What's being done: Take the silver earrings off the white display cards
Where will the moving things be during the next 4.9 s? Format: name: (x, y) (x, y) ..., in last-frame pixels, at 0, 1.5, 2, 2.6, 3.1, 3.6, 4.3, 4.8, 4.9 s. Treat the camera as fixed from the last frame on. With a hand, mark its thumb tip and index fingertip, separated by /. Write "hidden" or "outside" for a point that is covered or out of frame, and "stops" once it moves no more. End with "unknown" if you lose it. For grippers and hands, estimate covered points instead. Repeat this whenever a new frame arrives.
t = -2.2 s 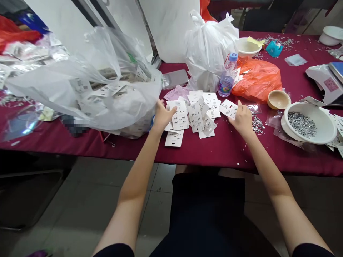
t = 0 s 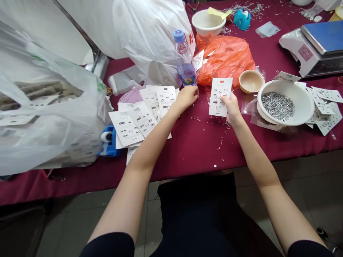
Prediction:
white display card with silver earrings: (220, 96) (207, 105) (206, 104) (204, 103) (204, 103) (202, 103) (160, 83) (165, 110) (169, 111)
left hand: (195, 97)/(197, 97) (197, 111)/(193, 111) (194, 113)/(195, 112) (192, 112)/(192, 105) (195, 114)/(194, 108) (198, 112)/(194, 113) (176, 102)/(178, 105) (178, 120)/(174, 122) (179, 123)/(176, 123)
right hand: (219, 96)/(219, 91) (205, 106)/(205, 100) (205, 104)/(204, 98) (202, 103)/(200, 96) (202, 103)/(201, 94) (198, 104)/(196, 97) (222, 91)/(223, 90) (227, 115)/(224, 117) (223, 119)/(220, 121)

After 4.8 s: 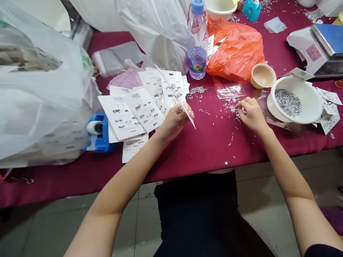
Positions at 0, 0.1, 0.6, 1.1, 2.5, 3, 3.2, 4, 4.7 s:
white display card with silver earrings: (176, 97) (181, 100) (181, 103) (181, 103) (192, 115) (193, 116) (193, 112) (196, 112) (183, 98)
left hand: (194, 111)/(184, 113) (195, 114)/(186, 115) (199, 118)/(187, 119) (198, 117)/(190, 117) (201, 124)/(192, 124) (201, 125)/(194, 124) (200, 124)/(192, 122) (202, 121)/(195, 120) (195, 113)/(190, 115)
right hand: (238, 110)/(234, 112) (234, 113)/(230, 115) (217, 115)/(217, 119) (190, 115)/(197, 116) (195, 124)/(200, 122) (197, 124)/(199, 123) (196, 123)/(199, 122) (193, 125)/(200, 122) (233, 99)/(233, 99)

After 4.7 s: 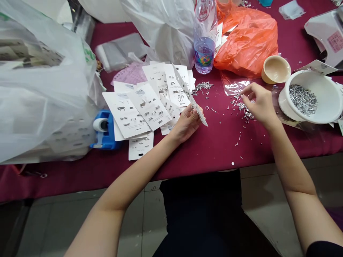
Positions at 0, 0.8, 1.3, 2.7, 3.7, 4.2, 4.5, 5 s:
white display card with silver earrings: (190, 95) (193, 99) (192, 101) (192, 98) (187, 100) (192, 102) (197, 107) (198, 102)
left hand: (203, 112)/(197, 113) (203, 113)/(199, 116) (205, 117)/(200, 118) (205, 111)/(198, 116) (206, 108)/(194, 115) (205, 113)/(199, 118) (205, 117)/(203, 121) (208, 119)/(203, 120)
right hand: (242, 96)/(242, 96) (240, 105)/(239, 107) (207, 118)/(209, 118) (212, 117)/(213, 118) (202, 119)/(207, 117) (205, 118)/(210, 115) (206, 122)/(210, 118) (203, 121)/(210, 120)

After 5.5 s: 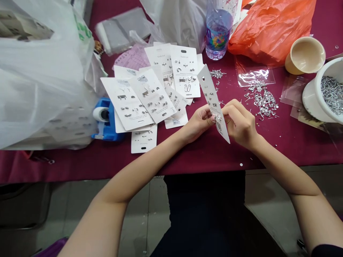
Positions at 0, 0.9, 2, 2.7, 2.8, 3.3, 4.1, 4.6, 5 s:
white display card with silver earrings: (214, 104) (201, 100) (206, 99) (224, 87) (225, 87) outside (295, 49) (272, 58) (265, 61)
left hand: (223, 120)/(213, 119) (222, 115)/(209, 119) (220, 116)/(207, 116) (220, 105)/(207, 105) (223, 110)/(210, 103) (212, 89)/(214, 89) (221, 88)/(220, 90) (222, 120)/(219, 121) (209, 127)/(211, 126)
right hand: (224, 112)/(219, 122) (215, 120)/(219, 120) (214, 120)/(217, 118) (230, 109)/(220, 98) (232, 107)/(224, 90) (312, 57)/(316, 36) (277, 68)/(274, 49) (257, 80)/(257, 56) (251, 85)/(251, 60)

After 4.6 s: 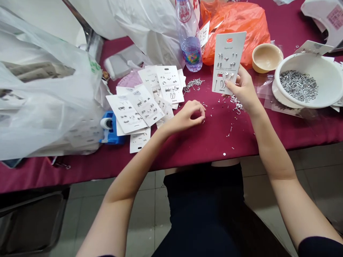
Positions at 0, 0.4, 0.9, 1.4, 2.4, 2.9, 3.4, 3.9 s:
white display card with silver earrings: (228, 63) (223, 66) (215, 71) (200, 81) (209, 71) (262, 32) (269, 33) (268, 33)
left hand: (202, 118)/(201, 119) (194, 125)/(197, 125) (199, 119)/(200, 120) (204, 99)/(203, 100) (191, 97)/(197, 94) (218, 100)/(220, 101) (225, 97)/(227, 99) (213, 90)/(217, 93)
right hand: (219, 80)/(219, 64) (215, 85)/(215, 67) (208, 92)/(207, 73) (197, 104)/(193, 86) (209, 88)/(204, 82) (251, 60)/(255, 55) (252, 55)/(252, 56) (256, 55)/(254, 57)

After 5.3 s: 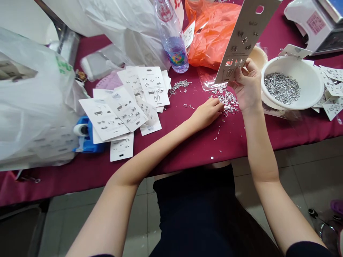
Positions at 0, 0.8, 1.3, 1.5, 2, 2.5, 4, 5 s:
white display card with silver earrings: (245, 39) (201, 78) (206, 84) (207, 84) (205, 88) (203, 95) (202, 94) (250, 39)
left hand: (220, 112)/(221, 113) (187, 101)/(187, 103) (190, 104)/(188, 107) (192, 106)/(188, 109) (192, 105)/(190, 107) (193, 106)/(190, 109) (193, 107)/(191, 110) (198, 106)/(200, 106)
right hand: (233, 65)/(228, 65) (192, 104)/(196, 103) (188, 108)/(196, 106) (186, 108)/(197, 105) (186, 112)/(196, 101) (183, 114)/(197, 103) (184, 115)/(199, 104) (227, 74)/(233, 64)

